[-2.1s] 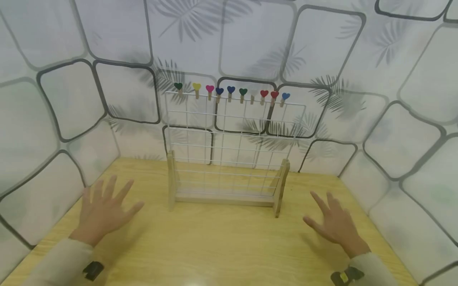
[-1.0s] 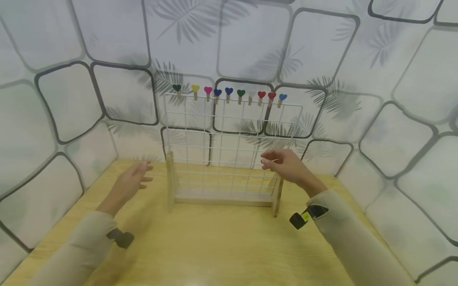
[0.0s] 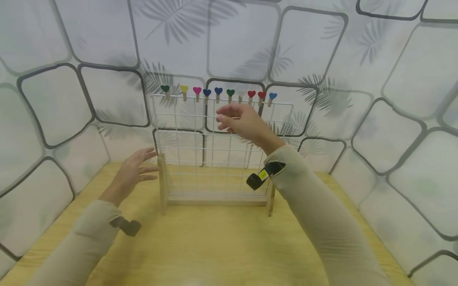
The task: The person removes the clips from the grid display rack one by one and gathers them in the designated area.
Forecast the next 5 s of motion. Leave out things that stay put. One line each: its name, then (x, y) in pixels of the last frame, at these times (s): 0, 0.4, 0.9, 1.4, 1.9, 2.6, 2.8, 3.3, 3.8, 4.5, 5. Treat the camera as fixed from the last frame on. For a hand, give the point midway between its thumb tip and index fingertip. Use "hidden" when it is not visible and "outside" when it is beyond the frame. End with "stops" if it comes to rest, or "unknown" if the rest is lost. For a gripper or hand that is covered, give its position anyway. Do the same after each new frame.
green heart clip: (166, 91) (166, 91) (166, 91) (166, 91) (164, 91) (168, 87) (181, 100) (242, 135) (291, 171) (302, 201) (303, 208)
right hand: (217, 117) (189, 101) (168, 84) (167, 87) (165, 90) (170, 83) (184, 97) (245, 131) (292, 167) (302, 197) (303, 205)

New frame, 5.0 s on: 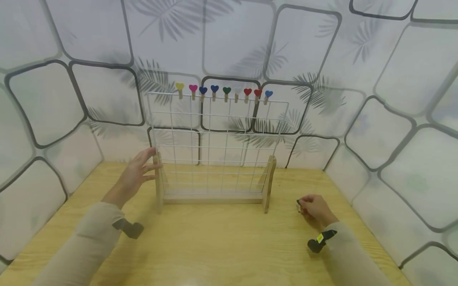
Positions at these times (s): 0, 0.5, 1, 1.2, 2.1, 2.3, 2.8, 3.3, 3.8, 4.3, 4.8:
right hand: (299, 202) (299, 203) (300, 200) (300, 190) (282, 123) (265, 107) (221, 83) (185, 78) (176, 82) (178, 88) (182, 84)

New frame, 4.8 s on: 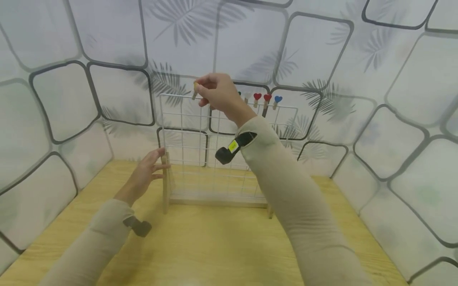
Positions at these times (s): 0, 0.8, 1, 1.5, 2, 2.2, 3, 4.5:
yellow heart clip: (195, 90) (251, 142) (266, 158) (299, 190) (311, 207) (312, 210) (310, 213) hidden
right hand: (194, 87) (250, 140) (265, 155) (298, 186) (310, 203) (311, 206) (311, 204) (240, 122)

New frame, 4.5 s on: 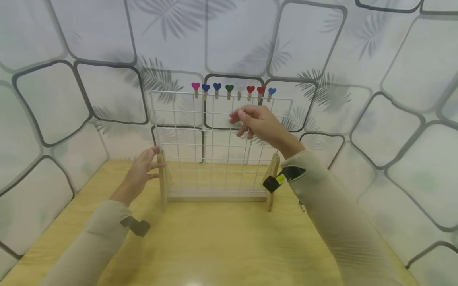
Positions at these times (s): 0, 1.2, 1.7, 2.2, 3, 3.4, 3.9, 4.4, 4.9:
pink heart clip: (195, 89) (195, 89) (194, 81) (219, 109) (282, 156) (299, 180) (314, 199) (315, 204) (313, 205)
right hand: (234, 116) (193, 86) (194, 78) (220, 107) (280, 153) (298, 176) (312, 195) (313, 202) (314, 200)

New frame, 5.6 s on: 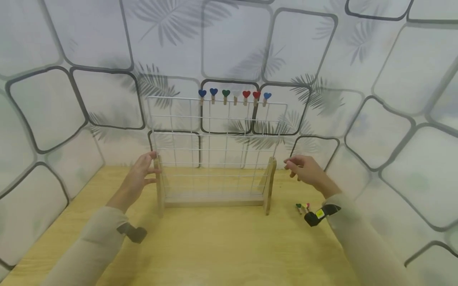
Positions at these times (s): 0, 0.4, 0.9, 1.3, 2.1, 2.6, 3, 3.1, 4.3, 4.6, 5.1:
dark blue heart clip: (202, 96) (202, 96) (202, 96) (202, 96) (202, 96) (202, 95) (202, 94) (202, 90) (264, 152) (288, 170) (310, 195)
right hand: (285, 164) (259, 143) (226, 108) (208, 89) (199, 91) (202, 92) (203, 89) (203, 86) (264, 149) (288, 167) (309, 192)

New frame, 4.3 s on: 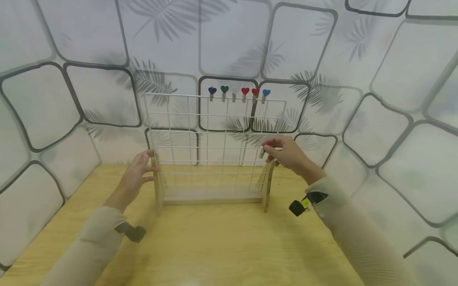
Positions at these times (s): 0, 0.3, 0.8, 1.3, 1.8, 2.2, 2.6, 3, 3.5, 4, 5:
dark blue heart clip: (263, 151) (286, 169) (308, 193) (313, 204) (312, 206) (312, 205) (312, 205) hidden hidden hidden hidden
dark blue heart clip: (212, 93) (212, 93) (212, 93) (212, 93) (212, 93) (212, 93) (212, 93) (212, 93) (212, 93) (211, 93) (219, 110)
right hand: (263, 147) (286, 165) (307, 189) (311, 201) (315, 201) (305, 177) (282, 160) (256, 129) (220, 91) (211, 90) (221, 108)

